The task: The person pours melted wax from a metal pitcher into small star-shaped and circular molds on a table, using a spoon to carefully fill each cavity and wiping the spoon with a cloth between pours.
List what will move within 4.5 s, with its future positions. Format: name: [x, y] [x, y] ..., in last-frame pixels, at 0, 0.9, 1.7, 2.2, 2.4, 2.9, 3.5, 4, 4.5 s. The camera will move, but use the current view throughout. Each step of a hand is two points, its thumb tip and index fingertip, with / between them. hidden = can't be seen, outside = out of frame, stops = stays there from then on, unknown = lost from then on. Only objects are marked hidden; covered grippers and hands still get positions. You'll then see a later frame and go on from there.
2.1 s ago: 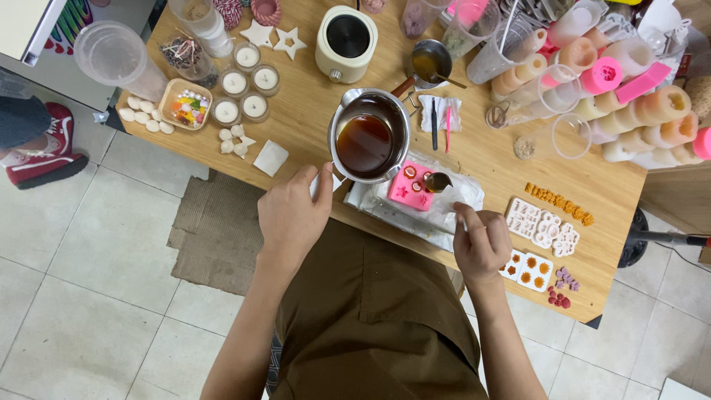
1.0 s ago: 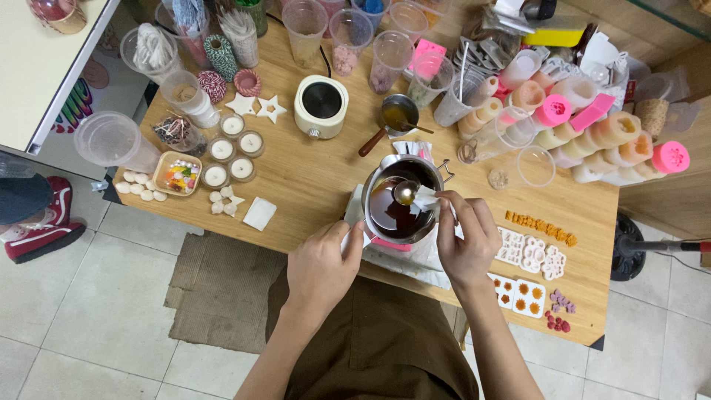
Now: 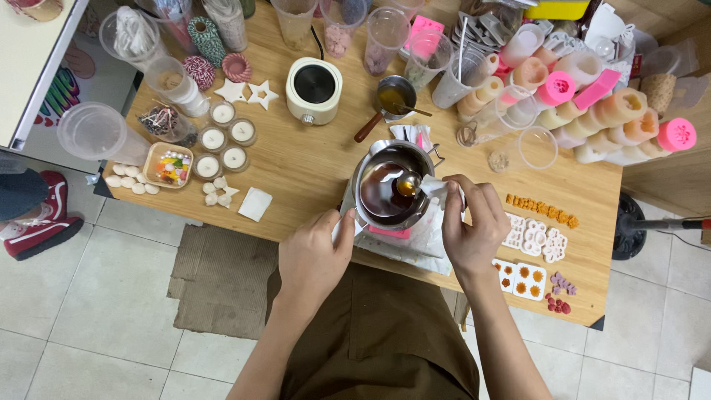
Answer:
metal pitcher with white handle: [392, 186] [379, 181] [350, 172] stops
metal spoon with tissue-wrapped handle: [413, 186] [423, 194] [417, 209] [418, 208] [418, 208] [419, 206] [423, 204] [417, 207] [417, 210]
left hand: [351, 215]/[337, 235] [340, 210]/[326, 230] [314, 204]/[302, 229] stops
right hand: [455, 185]/[453, 178] [480, 192]/[477, 188] [455, 216]/[450, 211] [449, 219]/[448, 213] [448, 220]/[447, 215] [445, 222]/[443, 217] [468, 213]/[465, 207] [453, 223]/[450, 217] [448, 230]/[445, 223]

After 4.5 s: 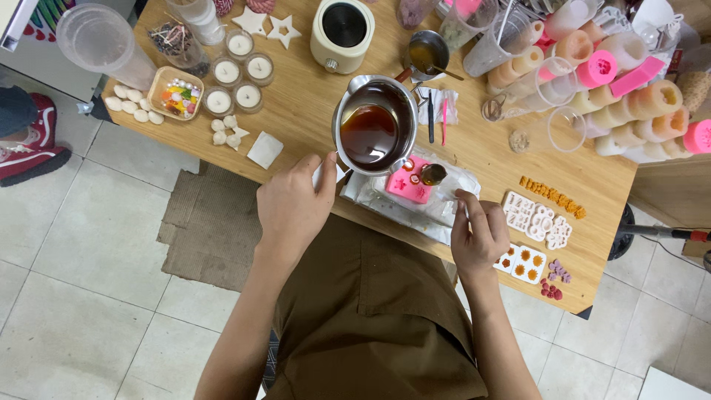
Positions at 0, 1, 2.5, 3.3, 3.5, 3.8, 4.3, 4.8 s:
metal pitcher with white handle: [374, 126] [373, 126] [378, 128] [380, 129] [381, 131] [389, 132] [419, 148] [418, 148]
metal spoon with tissue-wrapped handle: [437, 176] [442, 173] [438, 175] [432, 188] [436, 190] [444, 170] [439, 146] [441, 149]
left hand: [333, 157]/[317, 183] [333, 158]/[318, 182] [335, 158]/[318, 188] [339, 160]/[319, 187] [339, 161]/[319, 189] [346, 162]/[329, 184] [372, 173]/[348, 195] [370, 173]/[349, 195]
right hand: [465, 200]/[465, 192] [482, 196]/[480, 191] [463, 218]/[465, 204] [452, 234]/[446, 226] [457, 235]/[459, 226] [499, 207]/[501, 194] [475, 151]/[475, 142] [482, 147]/[483, 139]

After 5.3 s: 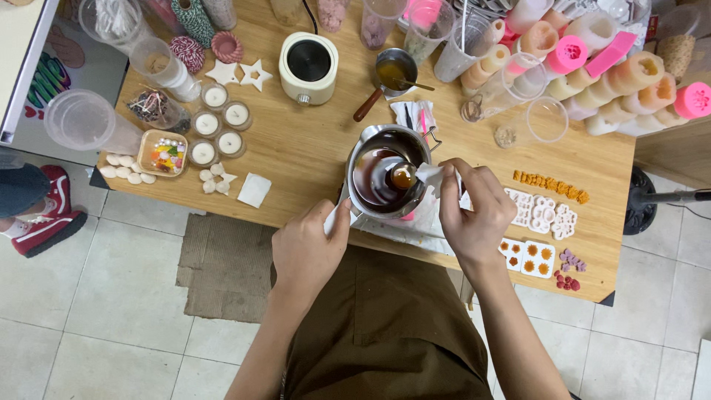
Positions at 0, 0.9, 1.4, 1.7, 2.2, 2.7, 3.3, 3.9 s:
metal pitcher with white handle: [388, 172] [350, 159] stops
metal spoon with tissue-wrapped handle: [408, 177] [414, 202] stops
left hand: [346, 205]/[331, 226] [314, 195]/[300, 221] stops
right hand: [451, 167]/[449, 161] [454, 206]/[455, 201] [447, 214]/[444, 206] [445, 215]/[443, 207] [442, 217]/[440, 212] [441, 218]/[438, 213] [473, 207]/[469, 203] [452, 223]/[449, 216]

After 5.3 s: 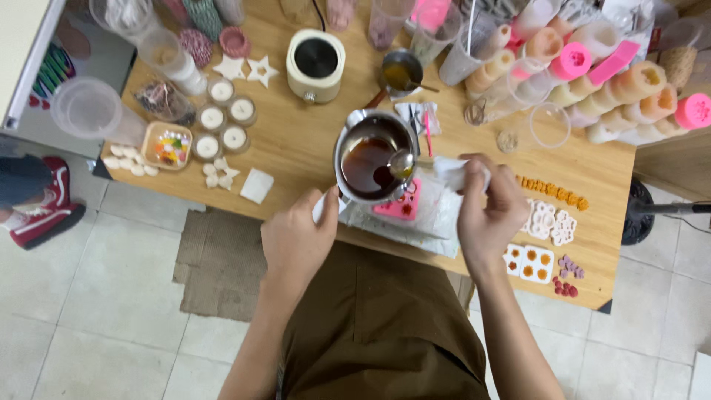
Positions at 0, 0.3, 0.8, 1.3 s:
metal pitcher with white handle: [375, 157] [381, 166] stops
right hand: [475, 165]/[468, 159] [436, 164]/[436, 156] stops

